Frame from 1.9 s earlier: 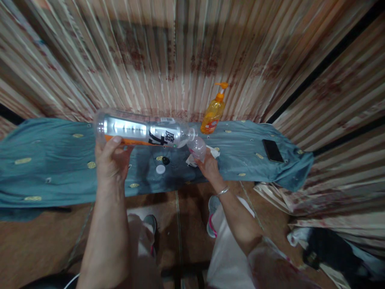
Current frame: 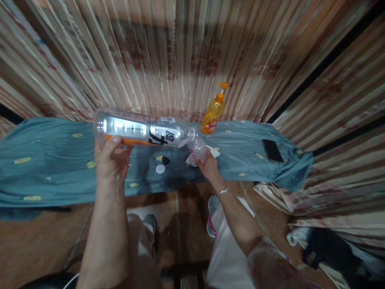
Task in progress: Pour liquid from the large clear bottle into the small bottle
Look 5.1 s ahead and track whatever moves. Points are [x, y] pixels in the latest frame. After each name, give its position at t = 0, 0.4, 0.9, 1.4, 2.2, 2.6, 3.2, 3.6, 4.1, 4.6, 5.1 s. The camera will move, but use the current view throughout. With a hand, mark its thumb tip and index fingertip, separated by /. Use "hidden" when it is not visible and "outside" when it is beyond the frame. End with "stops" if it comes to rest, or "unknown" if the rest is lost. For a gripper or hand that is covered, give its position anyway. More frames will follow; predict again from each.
large clear bottle with silver label: [141, 130] [141, 130] [141, 130] [141, 130] [147, 130] [154, 135] [150, 137] [147, 137] [143, 135] [140, 133] [139, 131]
left hand: [124, 137]/[108, 121] [124, 137]/[107, 121] [125, 137]/[109, 122] [125, 137]/[108, 121] [130, 138]/[117, 125] [131, 142]/[126, 143] [124, 143]/[121, 147] [124, 143]/[121, 146] [119, 142]/[115, 143] stops

